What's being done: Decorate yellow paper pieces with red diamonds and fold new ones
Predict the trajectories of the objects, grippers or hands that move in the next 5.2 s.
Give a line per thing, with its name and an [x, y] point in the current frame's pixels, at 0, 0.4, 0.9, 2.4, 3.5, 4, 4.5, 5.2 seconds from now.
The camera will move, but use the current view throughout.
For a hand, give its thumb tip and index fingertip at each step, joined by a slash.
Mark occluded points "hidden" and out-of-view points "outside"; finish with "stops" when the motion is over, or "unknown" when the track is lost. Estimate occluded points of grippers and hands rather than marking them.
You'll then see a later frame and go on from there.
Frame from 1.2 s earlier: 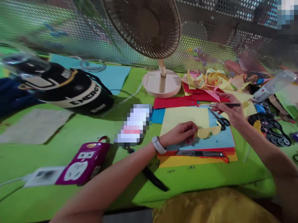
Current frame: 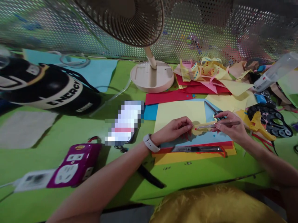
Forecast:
small folded yellow paper piece: [200, 128] [201, 129] [200, 129] [201, 130] [201, 136] [200, 137] [202, 124] [190, 117]
metal tweezers: [218, 125] [218, 125] [218, 126] [219, 125] [220, 129] [218, 132] [223, 121] [218, 117]
tiny red paper diamond: [194, 127] [194, 129] [195, 129] [195, 129] [196, 133] [198, 127] [199, 121] [184, 111]
left hand: [194, 127]/[191, 129] [194, 127]/[191, 130] [194, 130]/[192, 131] [195, 131]/[192, 133] [199, 137]/[197, 137] [199, 138]/[197, 137] [195, 125]/[195, 126] [185, 117]/[182, 120]
right hand: [215, 125]/[214, 120] [214, 125]/[215, 119] [213, 126]/[214, 120] [213, 125]/[215, 120] [207, 134]/[204, 124] [206, 136]/[202, 126] [211, 125]/[210, 117] [216, 125]/[213, 122]

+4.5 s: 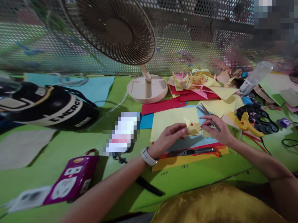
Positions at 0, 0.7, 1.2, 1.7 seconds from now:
small folded yellow paper piece: [194, 127] [183, 121] stops
metal tweezers: [212, 121] [209, 120] [209, 129] [209, 129]
tiny red paper diamond: [191, 124] [177, 116] stops
left hand: [187, 128]/[188, 130] [179, 122]/[176, 125] stops
right hand: [202, 127]/[201, 120] [209, 127]/[206, 125] [218, 131]/[209, 124] [252, 133]/[249, 125]

